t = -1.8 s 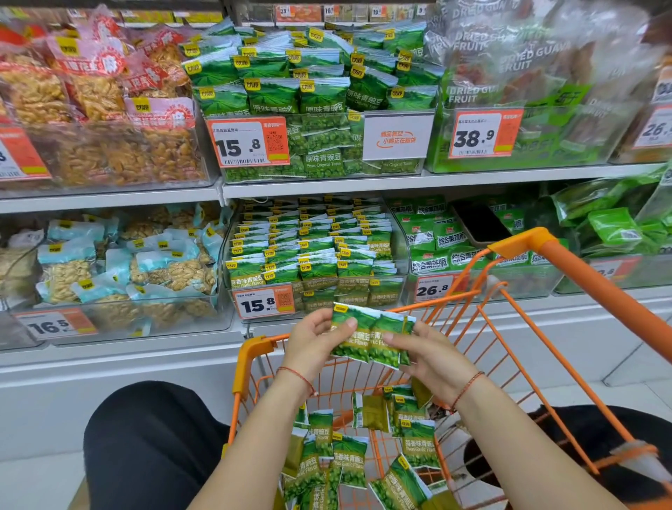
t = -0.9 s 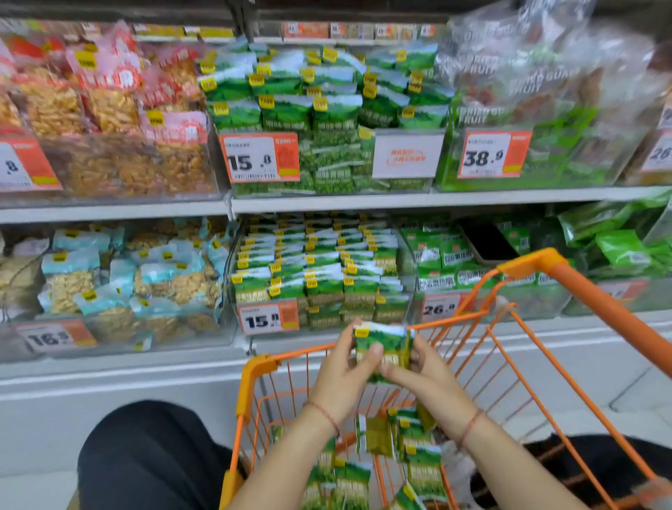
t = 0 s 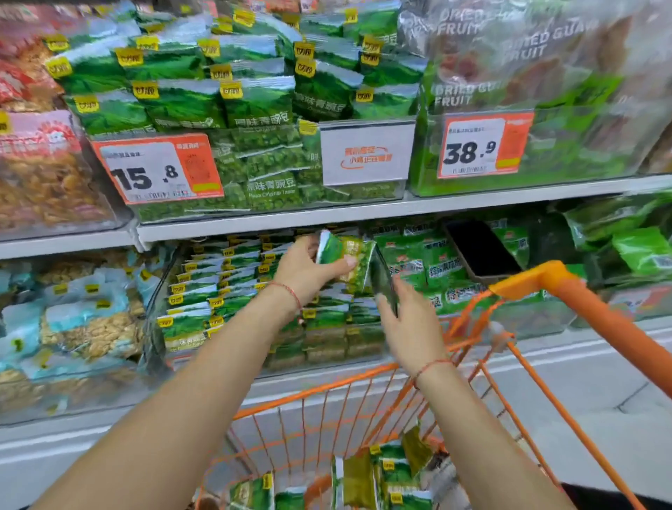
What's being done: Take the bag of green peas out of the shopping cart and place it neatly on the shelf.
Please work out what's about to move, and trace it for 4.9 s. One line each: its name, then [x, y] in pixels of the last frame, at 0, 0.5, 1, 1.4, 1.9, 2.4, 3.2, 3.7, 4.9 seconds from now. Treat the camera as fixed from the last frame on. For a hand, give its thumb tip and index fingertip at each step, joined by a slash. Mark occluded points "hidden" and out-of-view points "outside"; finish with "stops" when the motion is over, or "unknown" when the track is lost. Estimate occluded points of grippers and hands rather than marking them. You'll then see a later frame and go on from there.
stack of green pea packets: [348, 261] [368, 290] [362, 294] [366, 291] [364, 305] stops
green pea packet: outside outside outside outside outside outside outside [335, 509] outside
green pea packet: hidden hidden hidden hidden hidden hidden [387, 503] [371, 446] [369, 471]
green pea packet: hidden hidden hidden hidden hidden hidden [349, 482] [339, 426] hidden
left hand: [356, 260]/[334, 248] [372, 296]/[367, 259] [376, 291]/[351, 259] [377, 288]/[361, 250] [363, 444]/[372, 442] outside/[331, 503] [348, 505]/[331, 503] [344, 467]/[337, 459] [321, 462]/[337, 443]
right hand: [378, 291]/[394, 268] [376, 307]/[396, 265] [375, 309]/[396, 266] [371, 316]/[391, 272] [380, 331]/[381, 364] outside [388, 470]/[391, 485] [368, 418]/[372, 410] [349, 452]/[368, 420]

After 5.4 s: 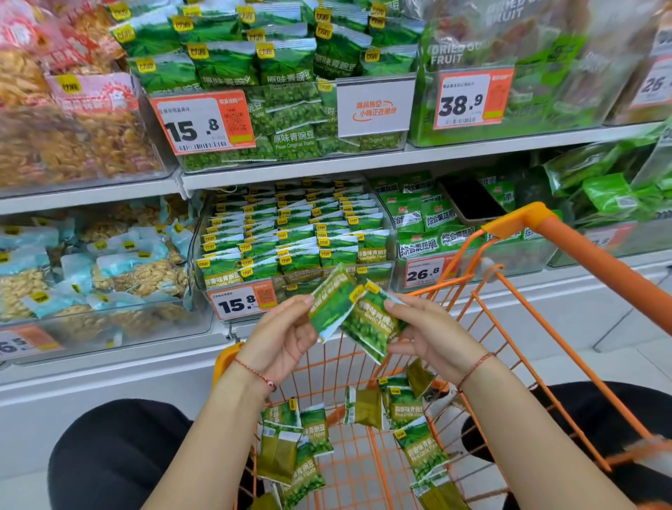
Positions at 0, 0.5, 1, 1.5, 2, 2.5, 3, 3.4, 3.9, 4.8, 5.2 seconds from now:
green pea packet: [332, 302] [344, 291] [368, 308] [378, 223] [378, 241] stops
green pea packet: [372, 320] [391, 293] [398, 291] [426, 290] [424, 289] [418, 292] [414, 290] [413, 289] [390, 292] [412, 296] [423, 293]
green pea packet: hidden hidden hidden [408, 294] [405, 295] [399, 299] [394, 300] [395, 298] [415, 281] [437, 295] [446, 295]
left hand: [327, 296]/[322, 303] [357, 320]/[342, 296] [366, 303]/[353, 297] [372, 220]/[364, 211] [375, 236]/[369, 226] [379, 246]/[374, 230] [370, 227]/[365, 230] [364, 216]/[353, 225] [401, 301]/[391, 272] [389, 279]/[395, 260] [366, 252]/[386, 248]
right hand: [379, 301]/[372, 294] [392, 289]/[391, 284] [392, 283]/[384, 280] [430, 281]/[425, 281] [427, 281]/[423, 283] [419, 281]/[412, 283] [416, 281]/[408, 282] [416, 279]/[409, 280] [399, 276]/[402, 275] [406, 277]/[409, 279] [421, 271]/[416, 281]

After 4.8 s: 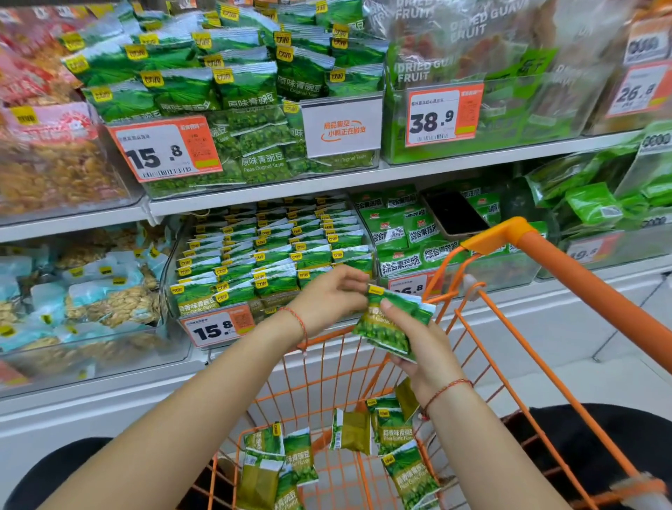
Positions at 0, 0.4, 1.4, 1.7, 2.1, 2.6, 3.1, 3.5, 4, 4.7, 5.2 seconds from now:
green pea packet: [386, 321] [399, 316] [394, 319] [385, 312] [368, 278] [361, 266] [360, 268] [356, 272] hidden hidden hidden
green pea packet: [414, 319] [425, 317] [421, 318] [413, 318] [403, 279] [420, 291] [411, 296] [394, 295] [325, 282] [211, 224] [204, 225]
left hand: [365, 301]/[371, 281] [344, 272]/[367, 267] [357, 263]/[353, 251] [344, 266]/[344, 275] [376, 284]/[379, 261] [364, 266]/[352, 252] [359, 265]/[347, 266] [342, 261]/[347, 240] [253, 265]/[244, 244] [192, 268]/[195, 261] [195, 272]/[196, 263]
right hand: [381, 300]/[386, 301] [397, 293]/[395, 302] [396, 305]/[392, 308] [387, 304]/[392, 297] [381, 264]/[389, 258] [408, 278]/[417, 273] [405, 289]/[429, 274] [387, 290]/[403, 277] [320, 273]/[336, 259] [222, 224]/[235, 218] [203, 227]/[221, 211]

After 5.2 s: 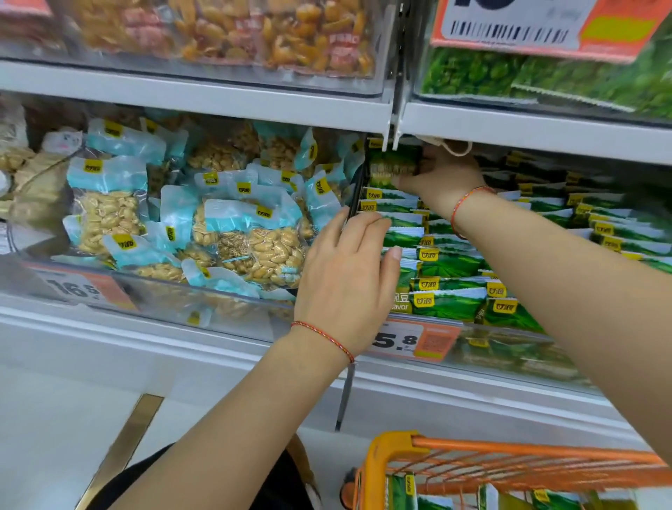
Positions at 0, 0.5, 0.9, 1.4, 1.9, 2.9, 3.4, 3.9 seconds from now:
bunch of green pea packets: [397, 509] [397, 509] [397, 509] [397, 509] outside outside outside outside
left hand: [392, 244]/[382, 224] [513, 360]/[493, 322] outside outside/[449, 482] outside outside outside/[488, 504] outside
right hand: [390, 168]/[414, 150] [576, 401]/[562, 399] outside outside/[512, 497] outside/[545, 504] outside outside outside/[670, 488]

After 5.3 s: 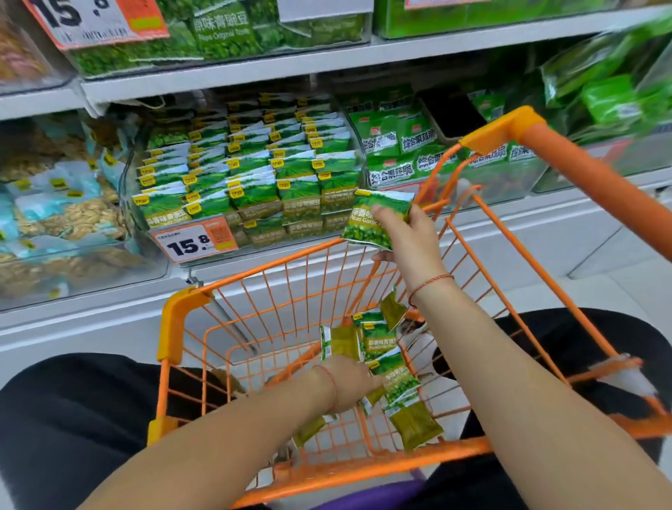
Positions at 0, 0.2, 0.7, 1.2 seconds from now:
bunch of green pea packets: [377, 218] [389, 205] [363, 223] [342, 231]
green pea packet: [373, 394] [372, 341] [301, 241] [294, 240]
left hand: [357, 388]/[382, 367] [381, 344]/[376, 335] [306, 219]/[318, 237] [290, 223]/[283, 207]
right hand: [372, 196]/[407, 192] [389, 189]/[412, 189] [356, 208]/[384, 197] [340, 231]/[338, 224]

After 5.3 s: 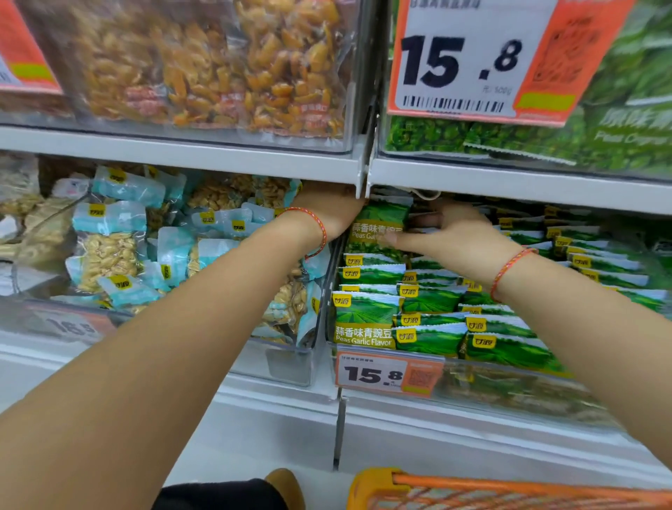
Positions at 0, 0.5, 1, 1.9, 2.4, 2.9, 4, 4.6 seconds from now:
olive-backed pea packet: hidden outside outside outside outside outside [588, 496] [565, 487]
bunch of green pea packets: hidden outside outside outside outside outside [622, 437] [617, 456]
left hand: [350, 193]/[337, 214] [375, 224]/[369, 231] outside outside outside outside outside/[624, 464] outside
right hand: [378, 230]/[399, 206] [591, 440]/[558, 429] outside outside outside outside outside outside

